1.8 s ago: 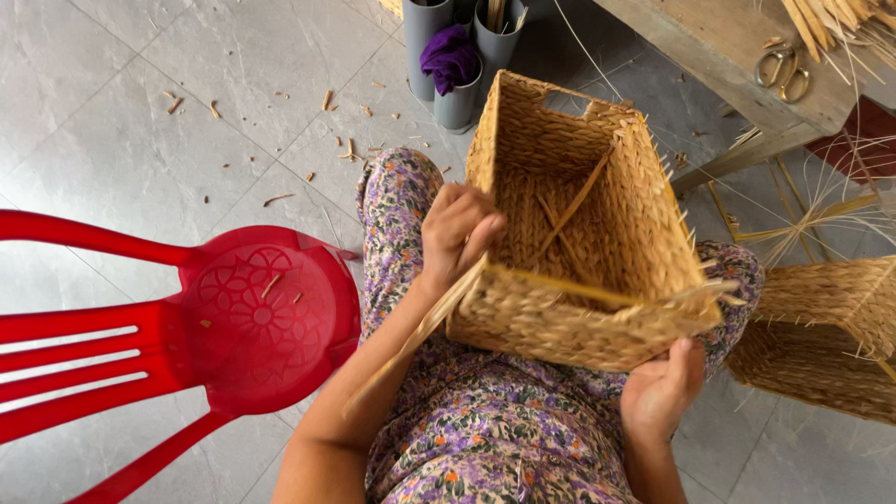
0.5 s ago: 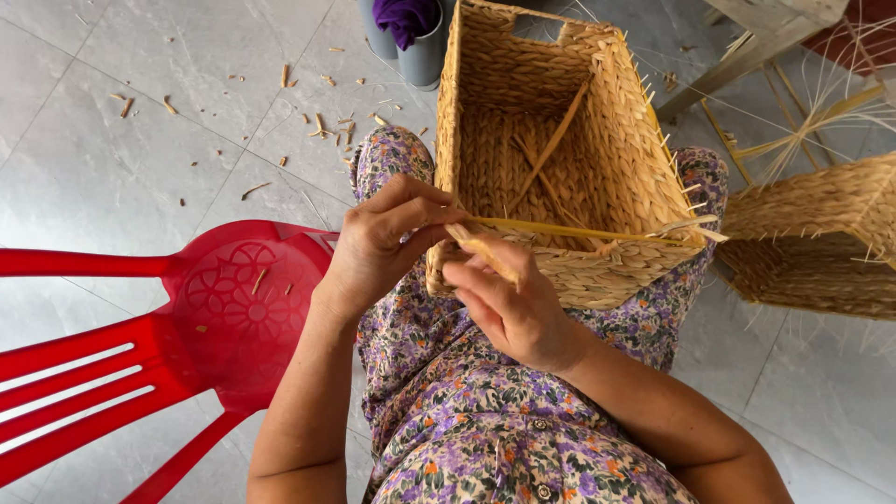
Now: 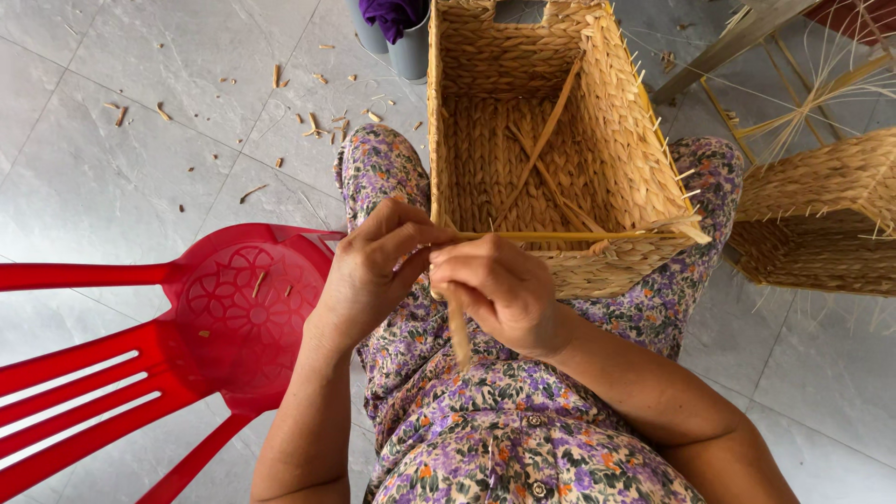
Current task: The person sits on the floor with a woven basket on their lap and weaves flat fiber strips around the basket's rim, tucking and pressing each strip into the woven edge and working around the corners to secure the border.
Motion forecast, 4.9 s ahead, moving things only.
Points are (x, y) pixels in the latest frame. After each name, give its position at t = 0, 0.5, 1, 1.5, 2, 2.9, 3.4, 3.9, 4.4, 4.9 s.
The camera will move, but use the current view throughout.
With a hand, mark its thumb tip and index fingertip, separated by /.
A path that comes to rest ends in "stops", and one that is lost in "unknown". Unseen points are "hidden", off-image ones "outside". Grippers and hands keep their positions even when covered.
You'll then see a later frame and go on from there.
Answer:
short flat fiber strip: (456, 315) (483, 144) (471, 174) (460, 175) (457, 181) (454, 203) (463, 199) (468, 274) (489, 288) (498, 141)
left hand: (436, 254)/(447, 230) (453, 240)/(438, 217) (466, 236)/(454, 215) (460, 242)/(443, 218) (457, 245)/(439, 211) (435, 232)/(434, 220) (446, 221)/(439, 212) (448, 222)/(440, 210) (452, 238)/(462, 213) (468, 220)/(457, 211)
right hand: (440, 286)/(443, 270) (468, 176)/(485, 125) (484, 154)/(473, 145) (470, 155)/(461, 150) (465, 161)/(456, 156) (471, 217)/(463, 173) (448, 263)/(458, 260) (497, 284)/(465, 278) (496, 315)/(492, 302) (507, 134)/(537, 71)

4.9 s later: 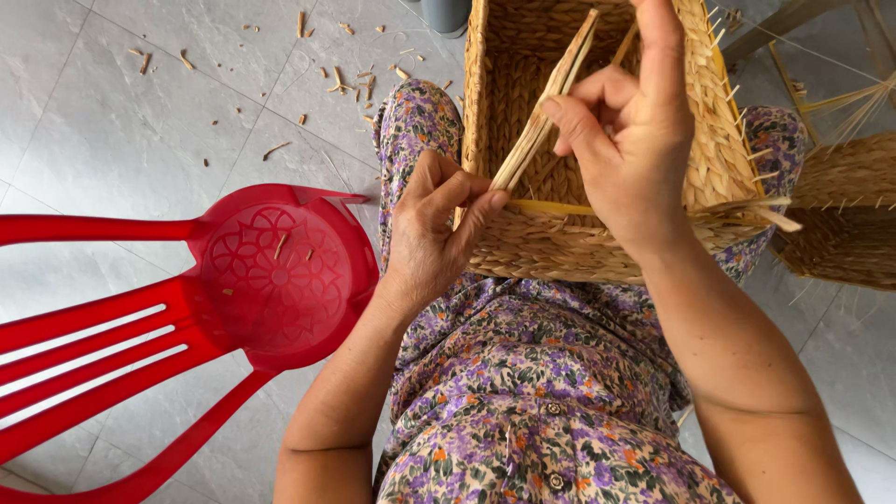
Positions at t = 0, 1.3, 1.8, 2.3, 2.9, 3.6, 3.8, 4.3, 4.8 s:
short flat fiber strip: (543, 109) (512, 157) (506, 183) (514, 246) (558, 242) (551, 131) (557, 127) (554, 136) (531, 256)
left hand: (502, 196)/(490, 185) (502, 216)/(488, 194) (499, 221)/(489, 192) (503, 194)/(492, 194) (493, 212)/(506, 183) (515, 195)/(505, 184) (518, 196)/(508, 186) (494, 193)/(499, 188) (523, 189)/(532, 180)
right hand: (555, 101)/(599, 26) (527, 135)/(512, 123) (522, 175)/(507, 155) (502, 268)/(506, 266) (608, 298)/(603, 289) (567, 236)/(558, 214) (564, 239)/(539, 214) (560, 236)/(536, 199) (540, 244)/(537, 194)

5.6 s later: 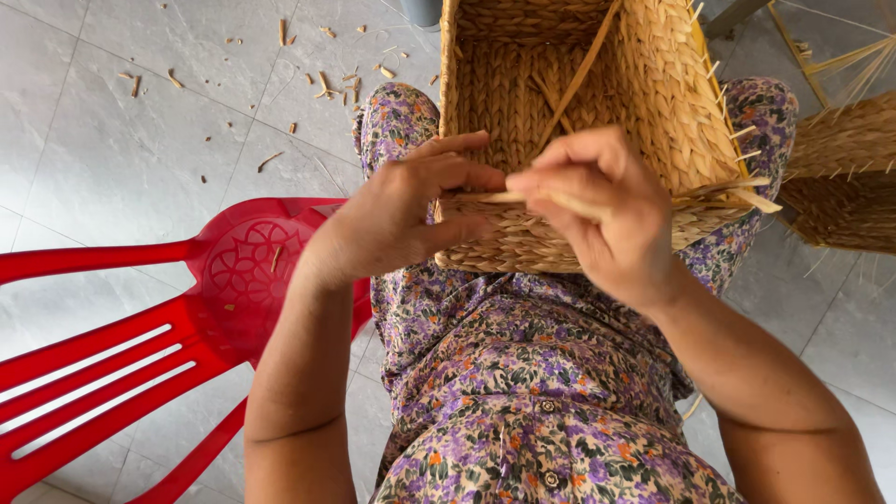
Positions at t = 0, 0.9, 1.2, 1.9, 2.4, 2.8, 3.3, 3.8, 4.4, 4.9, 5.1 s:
short flat fiber strip: (539, 199) (494, 161) (491, 164) (498, 195) (519, 234) (542, 239) (494, 148) (503, 143) (520, 135) (511, 168) (504, 174)
left hand: (488, 229)/(499, 182) (487, 214)/(486, 180) (487, 213)/(480, 177) (489, 197)/(482, 190) (490, 181)/(485, 167) (495, 204)/(509, 191) (500, 198)/(493, 189) (504, 196)/(499, 183) (507, 189)/(497, 180) (507, 184)/(502, 182) (508, 207)/(501, 185)
right hand: (517, 199)/(509, 177) (505, 136)/(489, 131) (503, 143)/(484, 135) (529, 166)/(516, 137) (523, 263)/(533, 254) (570, 277)/(583, 270) (529, 172)/(529, 135) (540, 232)/(520, 212) (542, 158)/(512, 138) (521, 161)/(511, 145) (525, 159)/(506, 149)

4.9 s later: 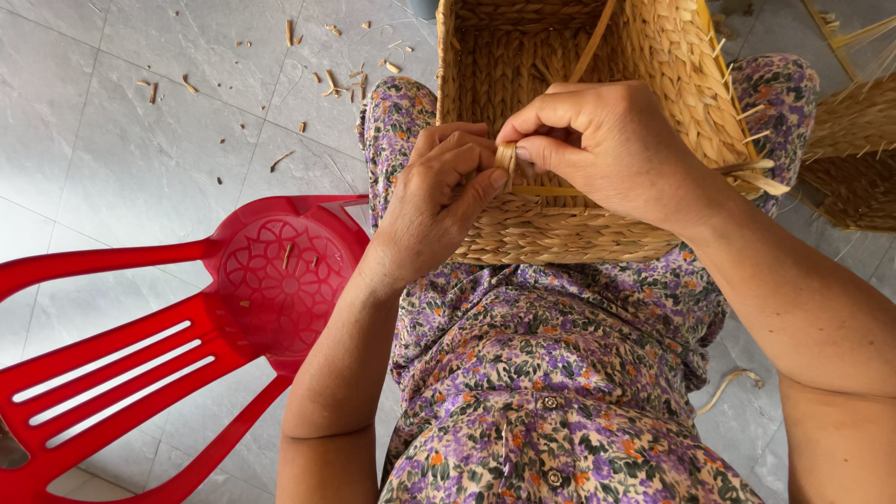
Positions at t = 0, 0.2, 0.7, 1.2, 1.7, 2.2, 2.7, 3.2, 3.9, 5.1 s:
short flat fiber strip: (505, 160) (499, 165) (499, 168) (510, 192) (525, 207) (549, 183) (531, 159) (508, 181) (525, 200) hidden
left hand: (503, 176)/(498, 173) (504, 198)/(496, 177) (501, 202)/(486, 171) (499, 196)/(500, 185) (508, 171)/(490, 172) (508, 194)/(508, 186) (515, 206)/(500, 185) (504, 203)/(486, 174) (520, 177)/(509, 175) (531, 171)/(522, 171)
right hand: (515, 152)/(504, 136) (520, 149)/(501, 141) (514, 152)/(504, 146) (527, 176)/(524, 168) (524, 223)/(532, 222) (561, 162)/(575, 171) (553, 155)/(531, 147) (520, 168)/(515, 160) (536, 226)/(543, 195) (573, 173)/(572, 161)

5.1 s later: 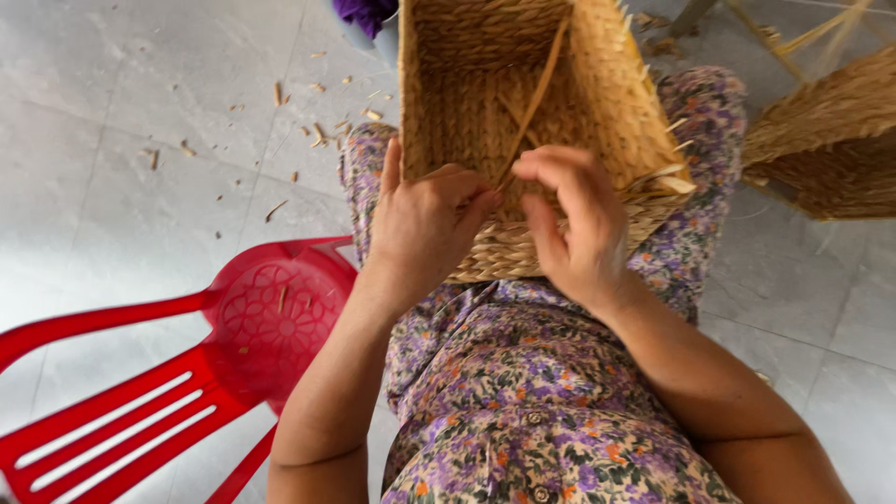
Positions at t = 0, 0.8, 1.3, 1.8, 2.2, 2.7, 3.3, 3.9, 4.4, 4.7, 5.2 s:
short flat fiber strip: hidden hidden hidden hidden (508, 221) (506, 227) (507, 230) (503, 202) hidden hidden hidden
long flat fiber strip: hidden (714, 137) (891, 70) (777, 161) (712, 213) (567, 222) (555, 222) (535, 209) (549, 210) (593, 223) (695, 152)
left hand: (493, 193)/(486, 194) (486, 196)/(481, 191) (495, 202)/(492, 196) (503, 211)/(501, 201) (487, 212)/(490, 190) (471, 209)/(487, 205) (491, 210)/(487, 206) (487, 208)/(489, 203) (493, 200)/(485, 198) (496, 199)/(492, 196) (509, 215)/(500, 204)
right hand: (530, 191)/(527, 181) (751, 133)/(752, 131) outside unknown

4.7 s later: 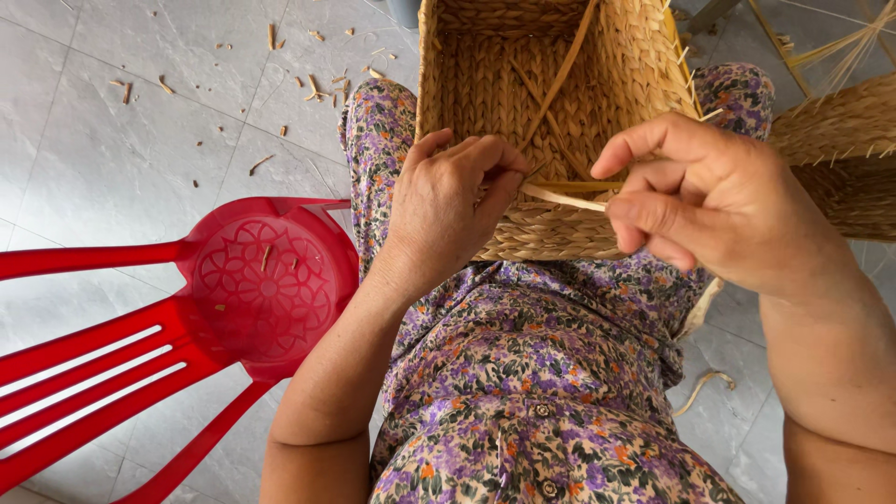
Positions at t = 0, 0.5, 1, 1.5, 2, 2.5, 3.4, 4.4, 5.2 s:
long flat fiber strip: (616, 210) (726, 147) (561, 58) (561, 65) (585, 109) (539, 227) (604, 49) (544, 206) (748, 41)
left hand: (516, 174)/(512, 170) (528, 192)/(519, 179) (517, 171)/(508, 176) (510, 161)/(500, 152) (500, 187)/(512, 170) (500, 195)/(517, 170) (528, 166)/(521, 168) (517, 200)/(528, 173) (524, 194)/(535, 164)
right hand: (614, 217)/(599, 170) (766, 131)/(760, 103) (755, 24)/(730, 20) (554, 210)/(546, 143) (526, 218)/(529, 211) (545, 266)/(549, 245) (879, 6)/(803, 31) (559, 224)/(545, 231) outside

